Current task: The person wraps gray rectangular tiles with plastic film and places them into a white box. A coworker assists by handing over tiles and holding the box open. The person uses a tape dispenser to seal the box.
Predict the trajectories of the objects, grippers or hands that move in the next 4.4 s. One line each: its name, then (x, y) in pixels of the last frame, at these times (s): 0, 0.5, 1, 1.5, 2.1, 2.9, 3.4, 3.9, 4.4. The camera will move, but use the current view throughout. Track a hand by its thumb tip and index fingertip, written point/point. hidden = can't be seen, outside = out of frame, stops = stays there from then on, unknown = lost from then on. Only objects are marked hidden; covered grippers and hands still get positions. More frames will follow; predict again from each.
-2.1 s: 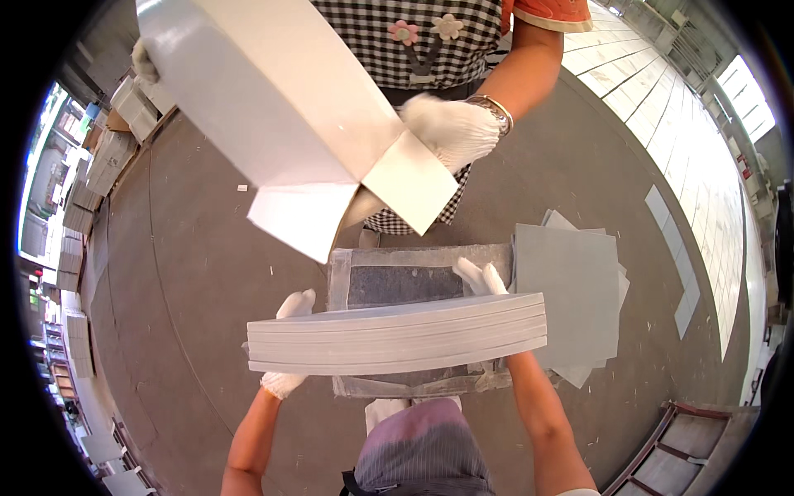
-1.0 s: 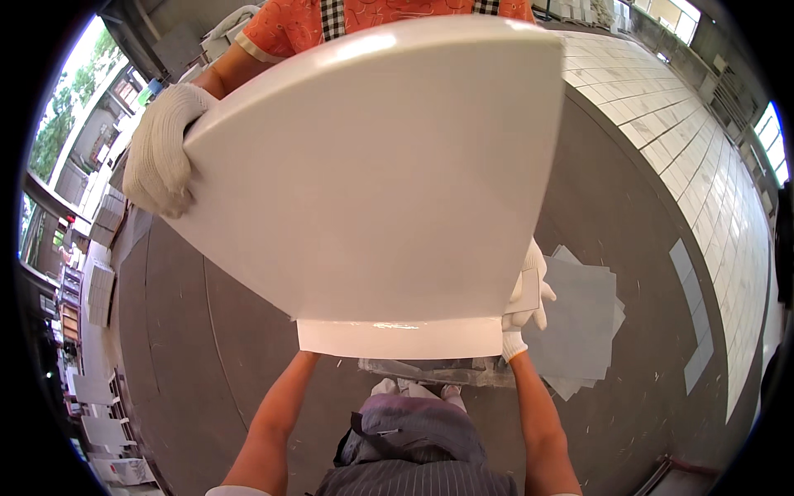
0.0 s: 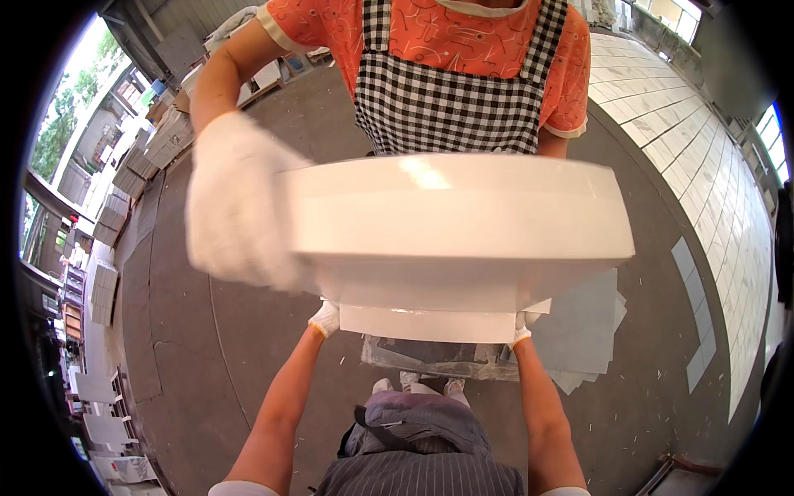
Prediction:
white cardboard box: (447, 242) (447, 242) (459, 275) (442, 295) (466, 284) (458, 275) (442, 291) (437, 283) (466, 255)
left hand: (336, 288)/(352, 290) (325, 326)/(320, 313) (440, 312)/(456, 208) (421, 322)/(438, 254) (455, 307)/(470, 244) (484, 285)/(500, 229) (379, 305)/(369, 300) (438, 344)/(441, 330) (463, 261)/(463, 193)
right hand: (489, 320)/(495, 301) (486, 317)/(490, 301) (480, 309)/(483, 295) (494, 316)/(499, 293) (499, 323)/(508, 287) (499, 301)/(497, 278) (504, 308)/(513, 283) (498, 302)/(510, 282) (525, 313)/(545, 294)

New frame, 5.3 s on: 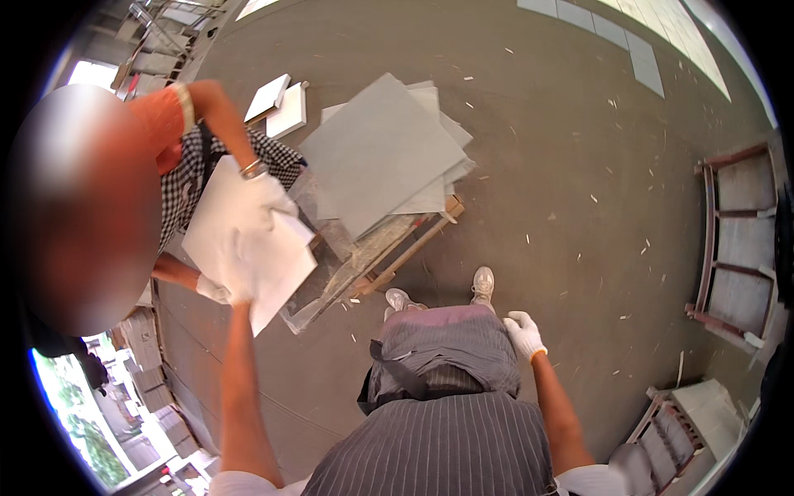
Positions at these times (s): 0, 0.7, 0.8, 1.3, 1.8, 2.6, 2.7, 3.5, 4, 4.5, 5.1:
white cardboard box: (248, 246) (248, 272) (248, 272) (248, 272) (248, 272) (248, 272) (248, 272) (248, 272) (248, 272) (248, 272) (253, 282)
red tape dispenser: hidden (417, 221) (422, 229) (441, 263) (483, 276) (481, 324) (482, 311) (383, 369) (248, 332) (176, 296) (162, 305)
left hand: (246, 250)/(232, 232) (424, 236)/(411, 231) (421, 226)/(408, 222) (445, 286)/(430, 276) (473, 325)/(462, 283) (461, 362)/(450, 362) (467, 370)/(457, 371) (356, 378)/(347, 366) (201, 344)/(198, 349) (177, 324)/(175, 325) (208, 311)/(209, 315)
right hand: (506, 320)/(511, 315) (468, 347)/(487, 334) (468, 349)/(486, 335) (467, 330)/(483, 321) (470, 315)/(477, 276) (493, 335)/(492, 325) (494, 335)/(492, 322) (432, 373)/(410, 343) (261, 346)/(262, 309) (170, 303)/(189, 279) (158, 306)/(180, 296)

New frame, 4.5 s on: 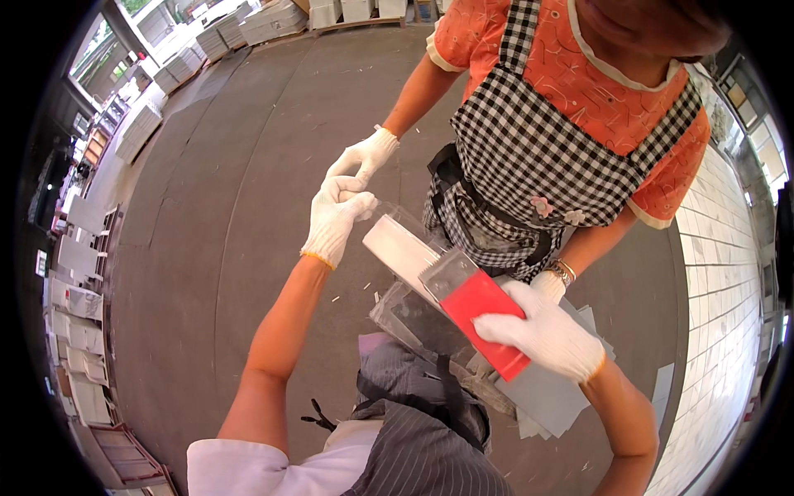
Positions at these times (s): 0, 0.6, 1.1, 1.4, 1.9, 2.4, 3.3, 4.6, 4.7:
white cardboard box: (412, 258) (440, 294) (446, 315) (480, 310) (483, 303) (500, 308) (464, 308) (509, 285) (509, 285)
red tape dispenser: (478, 312) (453, 270) (461, 287) (569, 369) (561, 385) (549, 392) (567, 423) (472, 422) (478, 399)
left hand: (368, 199)/(361, 187) (381, 221)/(371, 213) (367, 233)/(365, 226) (409, 284)/(399, 246) (524, 377)/(542, 347) (534, 371)/(542, 348) (437, 242)/(435, 226) (452, 437)/(449, 419) (461, 413)/(459, 394)
right hand: (477, 320)/(492, 312) (453, 269)/(464, 291) (465, 297)/(482, 307) (576, 385)/(579, 368) (565, 388)/(567, 380) (547, 383)/(549, 390) (571, 421)/(566, 424) (421, 476)/(431, 481) (406, 481)/(416, 487)

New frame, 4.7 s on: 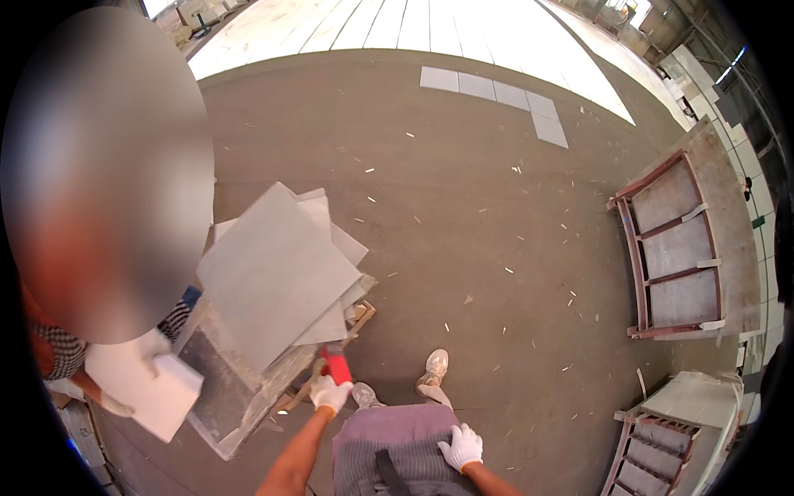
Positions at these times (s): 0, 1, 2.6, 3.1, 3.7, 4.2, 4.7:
left hand: (351, 383)/(332, 380) (339, 339)/(324, 345) (514, 265)/(504, 262) (458, 191)/(447, 201) (554, 61)/(550, 66) (562, 87)/(557, 90) (533, 99)/(529, 95)
right hand: (438, 443)/(453, 428) (457, 424)/(467, 410) (550, 348)/(547, 352) (584, 162)/(581, 164) (613, 175)/(614, 174) (582, 117)/(582, 123) (552, 135)/(561, 139)

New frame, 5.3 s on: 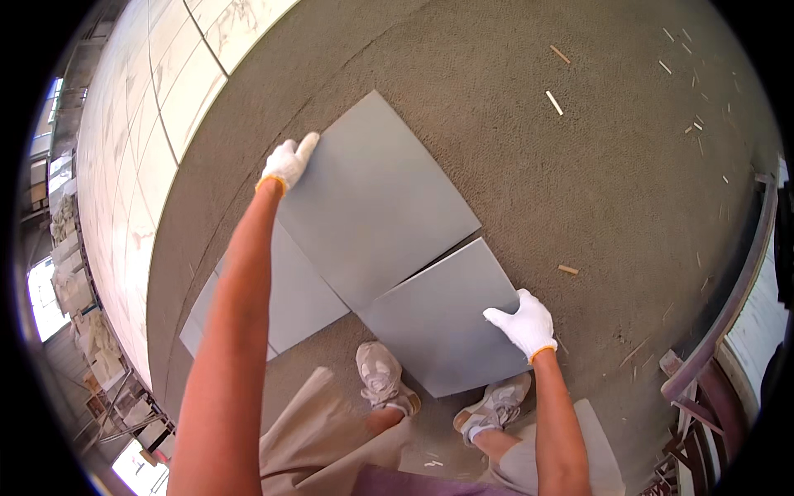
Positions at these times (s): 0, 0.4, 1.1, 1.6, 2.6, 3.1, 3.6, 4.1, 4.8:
gray square tile: (372, 198) (367, 251) outside outside hidden outside outside outside outside
gray square tile: (449, 320) (428, 375) hidden hidden outside outside outside hidden hidden
left hand: (322, 134)/(302, 148) (319, 292)/(315, 272) outside outside unknown
right hand: (492, 316)/(515, 303) (446, 407)/(462, 393) unknown

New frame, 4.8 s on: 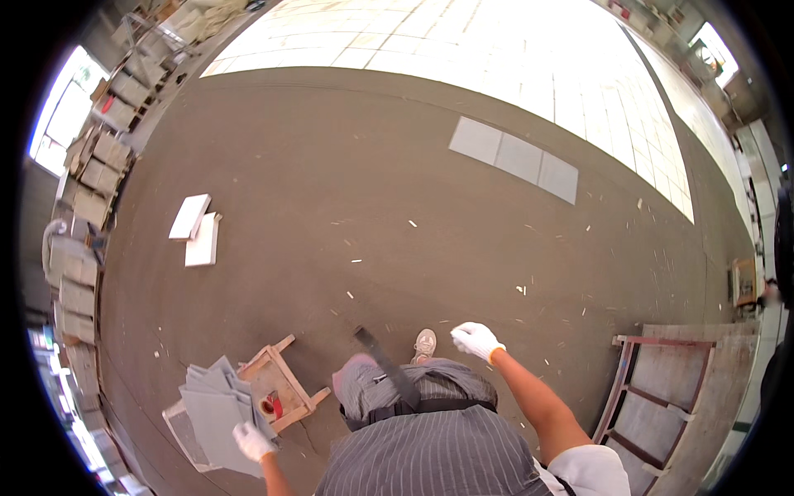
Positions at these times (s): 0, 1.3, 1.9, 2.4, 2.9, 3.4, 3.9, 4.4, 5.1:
gray square tile: (519, 157) (519, 157) (519, 157) (518, 166) (521, 166) (525, 174) (509, 155) (541, 185) (581, 330)
gray square tile: (558, 179) (558, 179) (558, 179) (553, 183) (556, 184) (564, 195) (594, 166) (608, 136) (555, 136)
left hand: (246, 425)/(242, 425) (537, 141)/(530, 146) (530, 148)/(525, 145) (519, 145)/(518, 143) (526, 147)/(524, 145) (529, 161)/(527, 163) (522, 143)/(514, 149) (576, 175)/(562, 186) (607, 323)/(598, 331)
right hand: (453, 333)/(452, 336) (621, 214)/(619, 217) (575, 168)/(575, 167) (556, 167)/(559, 160) (559, 167)/(563, 161) (576, 183)/(574, 184) (610, 157)/(611, 160) (620, 132)/(615, 132) (556, 130)/(553, 132)

